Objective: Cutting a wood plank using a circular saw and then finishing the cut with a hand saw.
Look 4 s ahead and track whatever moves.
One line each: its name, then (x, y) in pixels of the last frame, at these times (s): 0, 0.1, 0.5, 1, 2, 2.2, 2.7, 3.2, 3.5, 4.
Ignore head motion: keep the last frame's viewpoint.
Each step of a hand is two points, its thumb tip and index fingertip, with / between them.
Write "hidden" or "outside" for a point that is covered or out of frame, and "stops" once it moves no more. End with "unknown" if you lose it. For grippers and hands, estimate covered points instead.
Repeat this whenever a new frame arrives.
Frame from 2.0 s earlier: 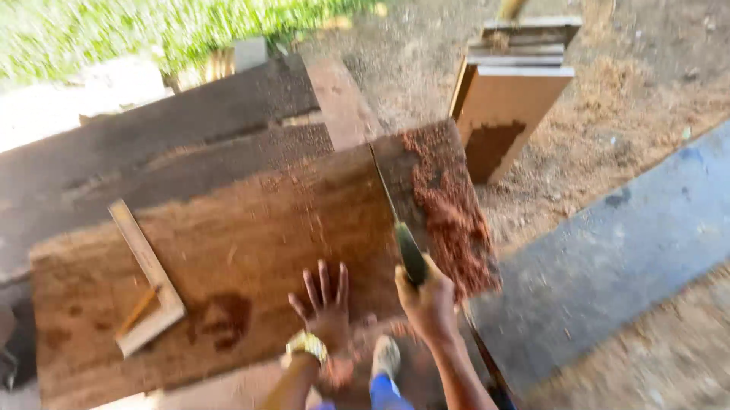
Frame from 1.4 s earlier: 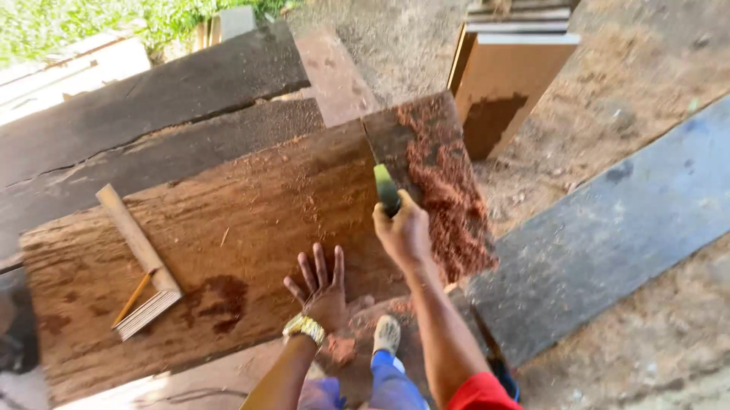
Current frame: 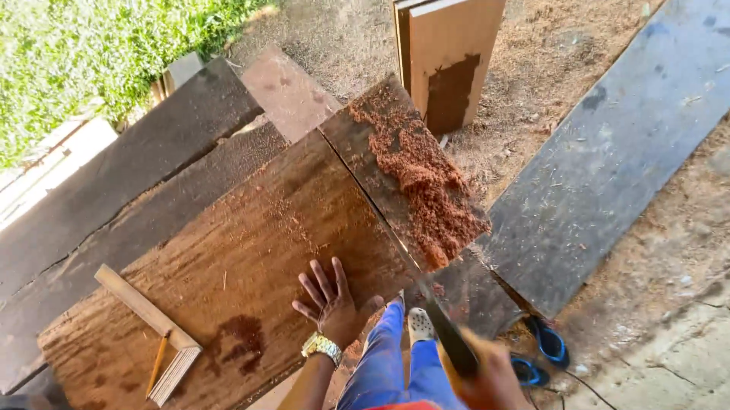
hand saw with black and green handle: (424, 290) (408, 252) (370, 210) (369, 182) (402, 187) (395, 177) (375, 184) (405, 193) (437, 241) (414, 209)
left hand: (383, 301)/(333, 261) (384, 298)/(334, 258) (361, 246)/(328, 218) (383, 95)/(370, 104) (384, 124)/(373, 127) (384, 106)/(373, 92) (339, 206)/(306, 188) (332, 210)/(301, 191) stops
right hand: (433, 324)/(438, 320) (416, 294)/(421, 291) (384, 242)/(390, 235) (378, 226)/(387, 231) (441, 215)/(442, 207) (449, 207)/(446, 204) (444, 204)/(443, 208) (454, 235)/(458, 234) (511, 306)/(501, 284) (449, 247)/(447, 243)

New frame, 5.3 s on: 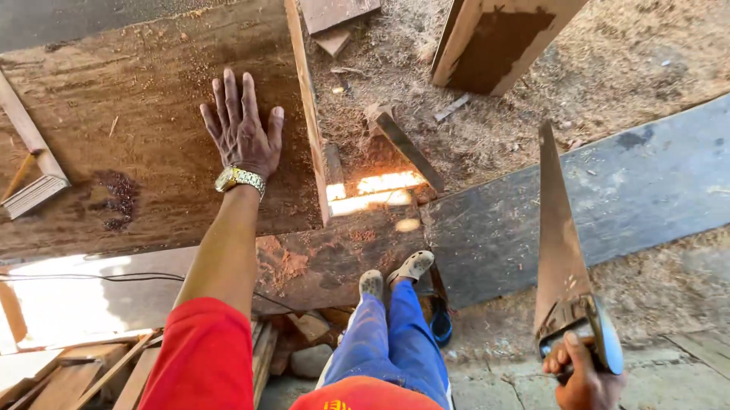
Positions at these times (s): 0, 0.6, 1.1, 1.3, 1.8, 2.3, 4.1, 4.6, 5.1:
hand saw with black and green handle: (563, 262) (498, 234) (485, 215) (490, 233) (534, 249) (426, 227) outside outside outside
left hand: (277, 107)/(244, 72) (270, 100)/(239, 66) (255, 98)/(228, 65) (276, 136)/(235, 104) (372, 342)/(376, 336) (322, 361)/(330, 352) outside outside outside
right hand: (568, 337)/(580, 313) (502, 274)/(504, 280) (497, 251)/(502, 252) (504, 255)/(508, 257) (521, 257)/(530, 260) (428, 247)/(436, 228) unknown

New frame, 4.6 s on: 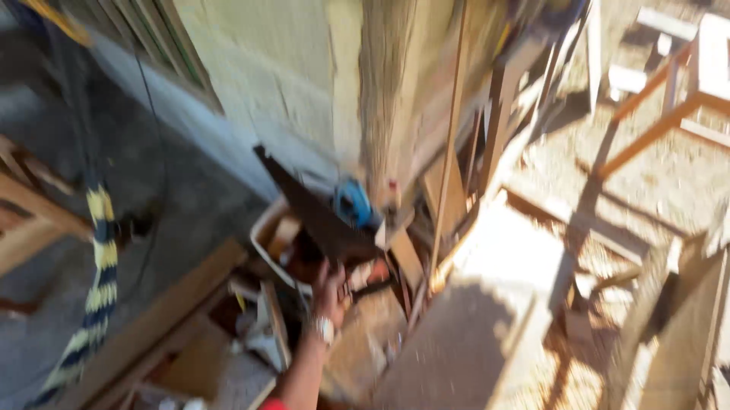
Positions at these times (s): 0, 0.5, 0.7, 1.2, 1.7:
hand saw with black and green handle: (327, 228) (412, 121) (497, 38) (508, 177) outside
left hand: (341, 268)/(332, 253) (362, 209)/(359, 185) (410, 131)/(412, 97) (466, 110)/(482, 131) (550, 43)/(535, 58)

